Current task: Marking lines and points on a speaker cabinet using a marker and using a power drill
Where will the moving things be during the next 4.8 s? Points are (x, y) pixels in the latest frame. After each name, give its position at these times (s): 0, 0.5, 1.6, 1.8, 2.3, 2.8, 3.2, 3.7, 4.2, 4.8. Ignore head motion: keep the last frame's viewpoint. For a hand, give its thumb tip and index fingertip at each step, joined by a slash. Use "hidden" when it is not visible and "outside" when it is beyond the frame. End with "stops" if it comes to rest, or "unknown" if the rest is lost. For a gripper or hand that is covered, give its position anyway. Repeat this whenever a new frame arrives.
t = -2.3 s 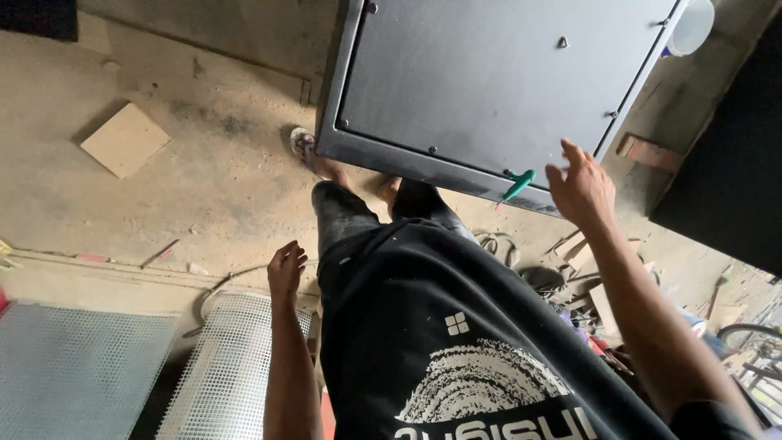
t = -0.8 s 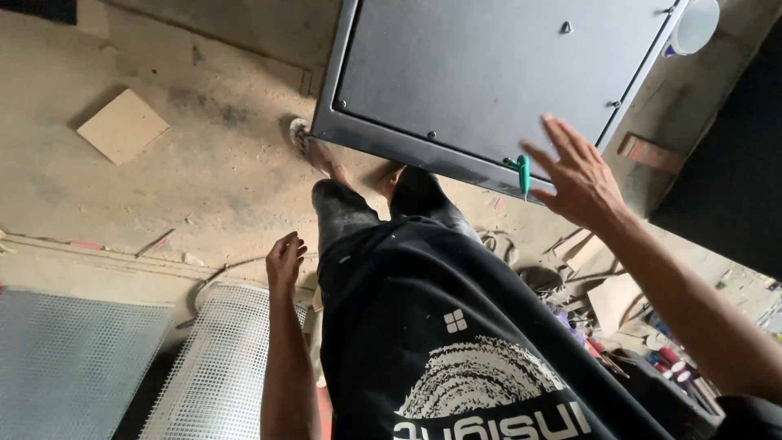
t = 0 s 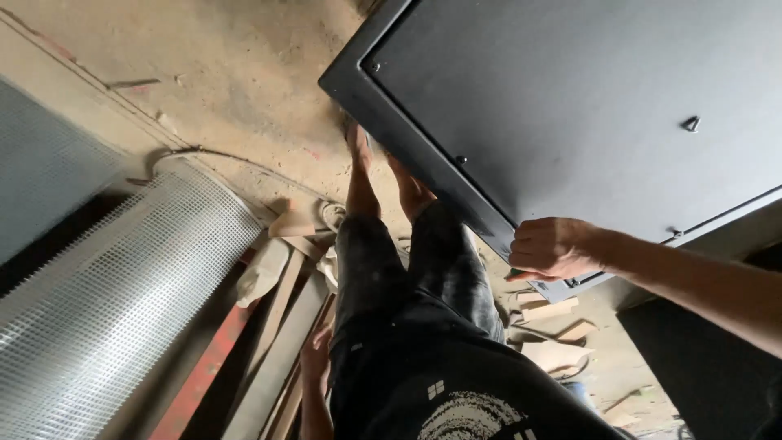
green T-handle hex key: (514, 269) (528, 242) (547, 259) (538, 261) hidden hidden hidden (698, 139) (662, 209) (622, 287)
left hand: (330, 331)/(328, 325) (261, 247)/(266, 240) outside outside (200, 32)/(214, 24) (251, 198)/(263, 190) (239, 170)/(248, 162) (281, 208)/(282, 195) (249, 173)/(252, 171) (189, 51)/(190, 49)
right hand: (506, 277)/(531, 263) (532, 232)/(531, 241) (569, 275)/(549, 252) (564, 274)/(549, 279) (517, 231)/(520, 218) (536, 229)/(531, 228) (532, 220)/(532, 226) (691, 125)/(709, 130) unknown

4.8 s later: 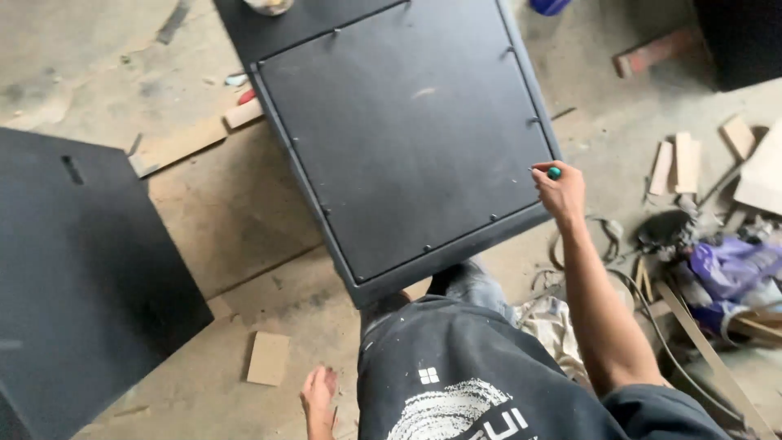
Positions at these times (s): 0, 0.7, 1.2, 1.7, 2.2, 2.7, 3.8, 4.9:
green T-handle hex key: (552, 174) (578, 164) (569, 164) (561, 164) (554, 164) (570, 167) (564, 164) (557, 180)
left hand: (325, 366)/(325, 366) (469, 352)/(463, 351) (480, 329)/(476, 324) (498, 329)/(496, 325) (482, 322)/(479, 318) (503, 334)/(501, 330) (495, 329)/(493, 324) (487, 324)/(486, 321)
right hand: (531, 170)/(527, 167) (567, 178)/(566, 176) (553, 185)/(556, 185) (554, 177)/(541, 149) (568, 173)/(547, 178) (570, 185)/(544, 153) (555, 175)/(574, 169) (558, 186)/(556, 177)

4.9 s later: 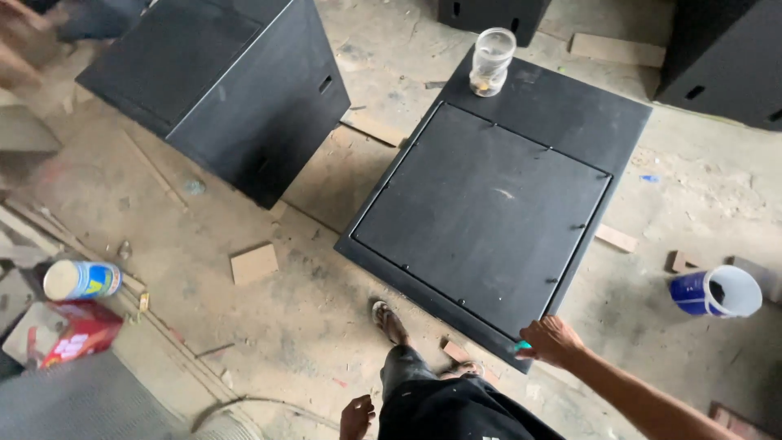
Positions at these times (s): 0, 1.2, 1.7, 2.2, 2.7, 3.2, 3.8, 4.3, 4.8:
green T-handle hex key: (523, 346) (530, 333) (530, 335) (529, 338) (537, 353) (532, 343) (536, 340) (537, 347) (541, 345)
left hand: (369, 395)/(371, 398) (369, 404)/(372, 405) (372, 376)/(375, 380) (375, 387)/(376, 389) (373, 385)/(376, 387) (377, 401)/(379, 402) (361, 413)/(362, 410) (320, 364)/(320, 364) (308, 363)/(309, 363)
right hand: (519, 349)/(525, 344) (531, 342)/(518, 342) (517, 339)/(524, 324) (523, 345)/(542, 342) (540, 350)/(518, 335) (528, 315)/(539, 342) (534, 329)/(539, 346) (548, 324)/(540, 347) (538, 341)/(539, 375)

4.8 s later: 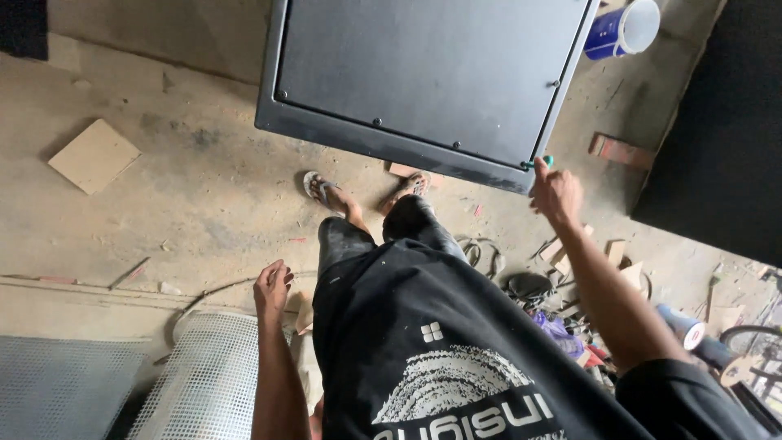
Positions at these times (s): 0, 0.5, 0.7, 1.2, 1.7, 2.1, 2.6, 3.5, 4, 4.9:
green T-handle hex key: (544, 161) (539, 163) (539, 162) (537, 172) (546, 161) (538, 160) (535, 185) (525, 156) (589, 141) (706, 194)
black panel screw: (524, 165) (524, 162) (525, 156) (523, 161) (527, 163) (522, 160) hidden hidden hidden (548, 159)
left hand: (285, 263)/(282, 259) (297, 257)/(294, 253) (299, 258)/(296, 254) (300, 272)/(297, 270) (335, 280)/(336, 276) (322, 255)/(319, 251) (394, 295)/(388, 286) (337, 293)/(334, 293) (354, 207)/(346, 203) (674, 183)/(661, 180)
right hand: (541, 157)/(544, 191) (532, 165)/(550, 168) (540, 136)/(552, 158) (539, 177)/(543, 161) (538, 151)/(534, 184) (541, 164)/(562, 146) (540, 193)/(531, 176) (521, 147)/(525, 163) (591, 126)/(586, 155) (729, 227)/(704, 170)

